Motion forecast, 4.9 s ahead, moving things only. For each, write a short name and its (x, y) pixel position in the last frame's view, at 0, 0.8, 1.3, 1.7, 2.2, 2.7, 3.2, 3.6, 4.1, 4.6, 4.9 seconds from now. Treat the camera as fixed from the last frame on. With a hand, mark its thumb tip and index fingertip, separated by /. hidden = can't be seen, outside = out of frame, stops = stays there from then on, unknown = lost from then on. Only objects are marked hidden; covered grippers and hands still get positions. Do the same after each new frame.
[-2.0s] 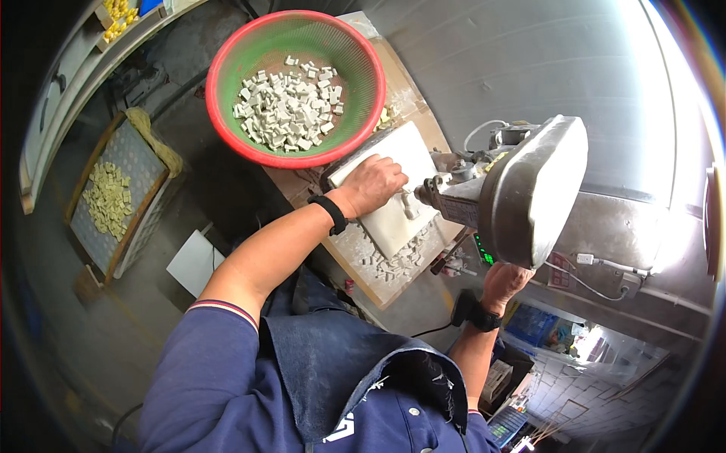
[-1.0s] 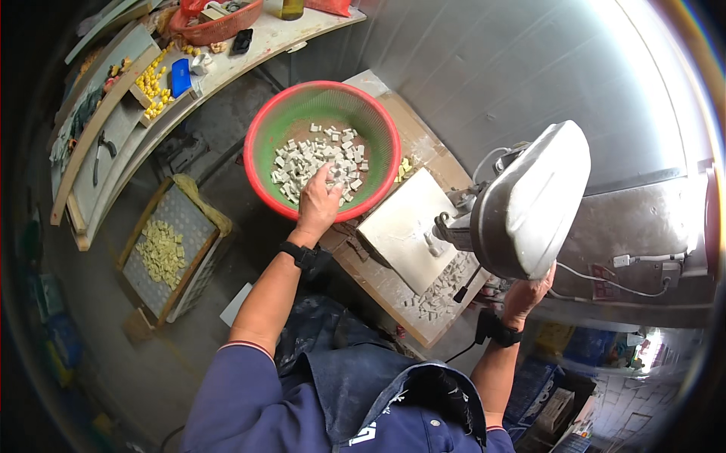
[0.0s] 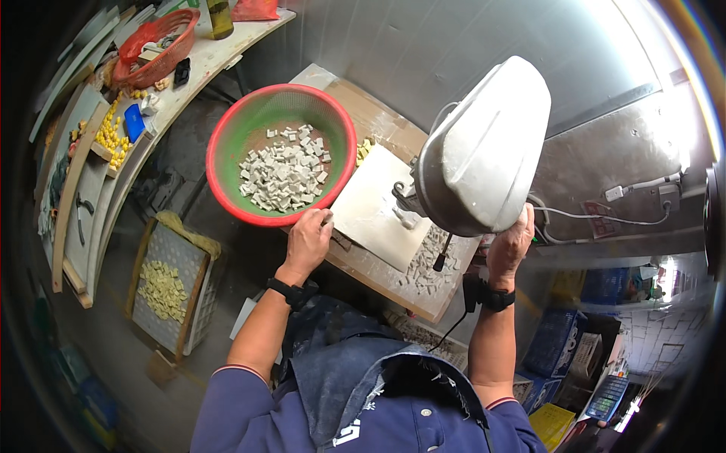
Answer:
small white rectangular piece: hidden hidden hidden hidden hidden hidden hidden hidden hidden (463, 284) (435, 296)
drill press feed handle with black knobs: (446, 245) (446, 246) (447, 248) (448, 246) (452, 246) (470, 219) stops
left hand: (330, 225)/(329, 215) (329, 221)/(328, 215) (329, 222)/(327, 215) (329, 217)/(327, 211) (326, 219)/(322, 213) (302, 231)/(301, 225) (287, 267)/(285, 261) (297, 264)/(293, 259) (294, 268)/(294, 262) (349, 271)/(352, 265) (419, 306)/(430, 287)
right hand: (522, 205)/(506, 211) (521, 206)/(504, 211) (519, 207)/(504, 212) (520, 205)/(503, 208) (521, 209)/(507, 204) (426, 277)/(438, 267) (423, 276)/(434, 263) (424, 272)/(431, 261) (430, 269)/(439, 265) (460, 286)/(462, 283) (439, 305)/(442, 300)

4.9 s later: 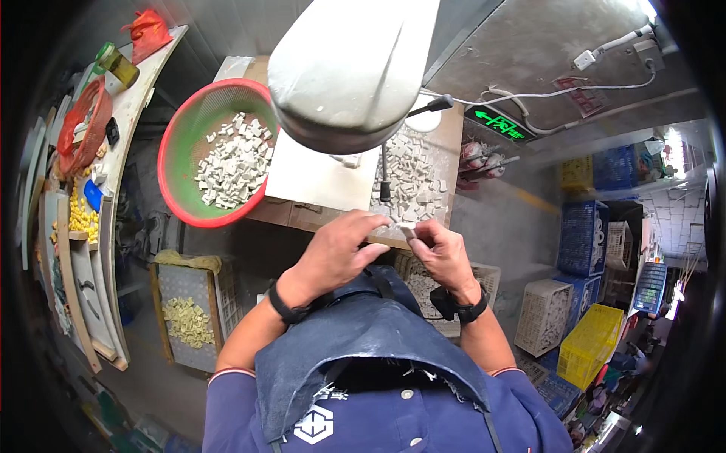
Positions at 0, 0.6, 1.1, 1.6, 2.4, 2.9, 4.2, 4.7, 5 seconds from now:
small white rectangular piece: (406, 230) (378, 234) (346, 225) (347, 227) (348, 230) (315, 197) (333, 153) stops
drill press feed handle with black knobs: (387, 134) (387, 134) (387, 134) (387, 134) (387, 134) (387, 134) (372, 158) (375, 155) (369, 153)
left hand: (381, 248)/(385, 223) (368, 239)/(371, 223) (331, 227)/(330, 219) (397, 222)/(404, 211) (385, 227)/(390, 219) (313, 202)/(312, 191) (329, 158)/(325, 151) (327, 154)/(328, 151) (323, 153)/(328, 150)
right hand: (413, 238)/(415, 232) (390, 243)/(393, 230) (356, 238)/(357, 225) (369, 224)/(370, 221) (369, 237)/(366, 229) (471, 202)/(469, 194) (470, 103)/(462, 84) (465, 121)/(461, 94) (475, 112)/(470, 95)

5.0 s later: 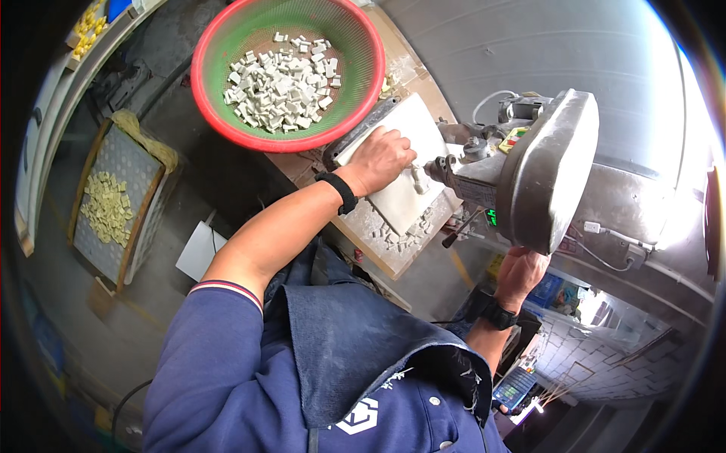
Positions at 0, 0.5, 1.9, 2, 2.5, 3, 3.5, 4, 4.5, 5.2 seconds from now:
right hand: (541, 238)/(543, 223) (542, 239)/(541, 227) (521, 254)/(516, 245) (520, 255)/(515, 246) (505, 257)/(504, 245) (495, 259)/(490, 249) (487, 261)/(483, 251) (471, 258)/(471, 248) (497, 255)/(495, 244) (462, 257)/(458, 251)

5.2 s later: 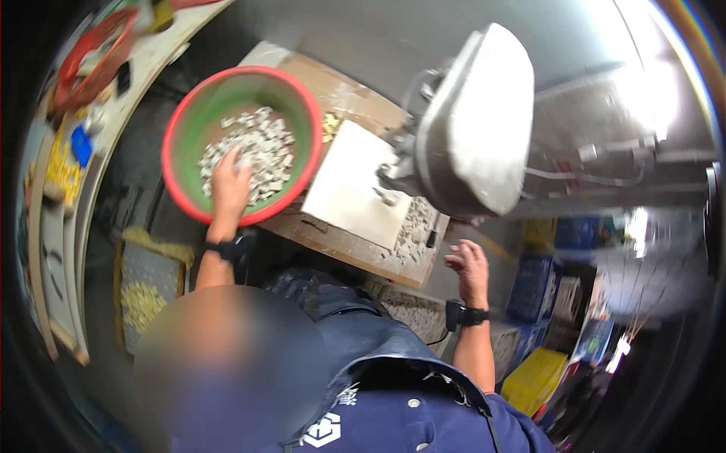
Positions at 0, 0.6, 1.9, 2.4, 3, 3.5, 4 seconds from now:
small white rectangular piece: hidden hidden (404, 231) (406, 232) (434, 279) (393, 277) (344, 196)
left hand: (248, 165)/(241, 148) (234, 319)/(230, 315) (244, 291)/(239, 285) (232, 290)/(228, 284) (396, 302)/(400, 279) (388, 281)/(387, 270) (340, 201)/(338, 192)
right hand: (465, 246)/(461, 241) (414, 239)/(421, 233) (405, 234)/(406, 229) (405, 237)/(409, 230) (442, 281)/(443, 276) (407, 285)/(407, 275) (397, 222)/(400, 202)

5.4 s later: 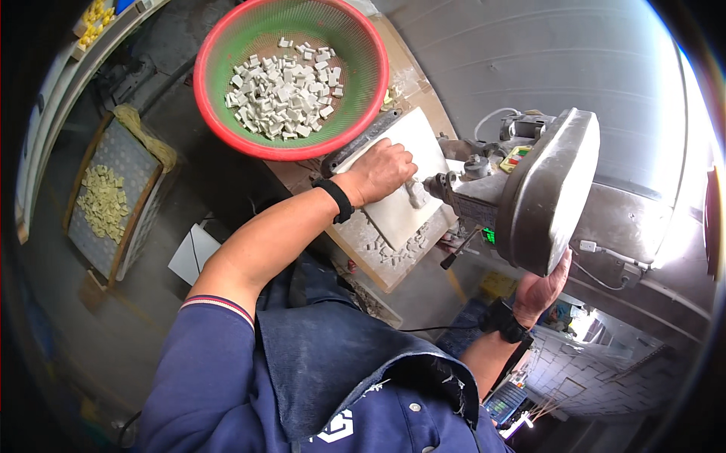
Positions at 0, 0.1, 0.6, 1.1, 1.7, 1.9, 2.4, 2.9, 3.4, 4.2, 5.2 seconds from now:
small white rectangular piece: hidden hidden hidden hidden hidden hidden hidden hidden hidden (414, 239) (399, 272)
drill press feed handle with black knobs: (474, 232) (475, 232) (476, 233) (475, 232) (474, 225) (476, 225) (482, 226) (500, 236) (517, 245) stops
left hand: (403, 170)/(406, 172) (404, 170)/(406, 172) (405, 172)/(405, 174) (407, 173)/(405, 175) (406, 173)/(405, 175) (407, 174)/(405, 176) (404, 172)/(403, 174) (382, 149)/(383, 144) (268, 150)/(268, 137) (301, 246)/(303, 237) (390, 275)/(398, 265)
right hand: (567, 255)/(562, 233) (549, 250)/(554, 235) (529, 251)/(541, 237) (528, 250)/(538, 237) (508, 278)/(507, 269) (494, 281)/(495, 271) (477, 279)/(478, 268) (539, 252)/(542, 235) (399, 237)/(408, 232) (419, 238)/(418, 236) (409, 284)/(411, 271)

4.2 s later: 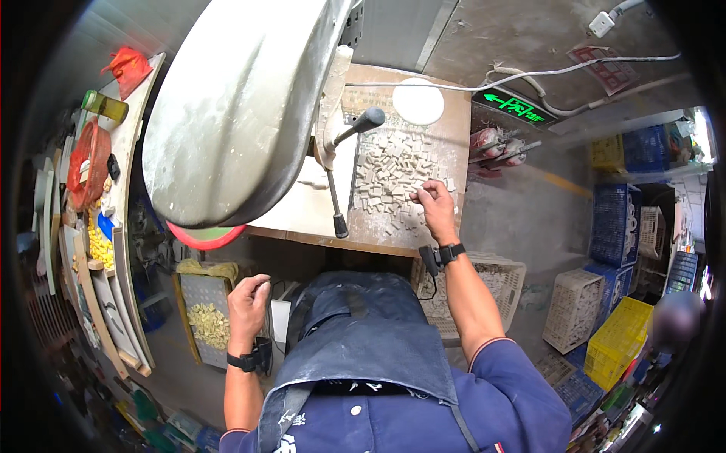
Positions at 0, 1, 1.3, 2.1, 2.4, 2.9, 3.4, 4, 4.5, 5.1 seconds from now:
small white rectangular piece: (417, 195) (337, 262) (290, 225) (302, 175) (305, 171) (304, 171) hidden hidden hidden (305, 172)
drill press feed handle with black knobs: (330, 155) (330, 155) (330, 155) (342, 179) (341, 176) (309, 190) (289, 193) (274, 194) (276, 196) (305, 180)
left hand: (266, 286)/(266, 278) (332, 270)/(329, 258) (288, 232)/(282, 220) (293, 179)/(297, 172) (294, 172)/(300, 166) stops
right hand: (421, 191)/(421, 189) (374, 263)/(370, 248) (411, 211)/(408, 201) (454, 106)/(463, 70) (448, 100)/(456, 65) (419, 120)/(431, 87) (406, 146)/(411, 124) (385, 205)/(384, 182) (379, 219)/(375, 195) (420, 127)/(421, 99)

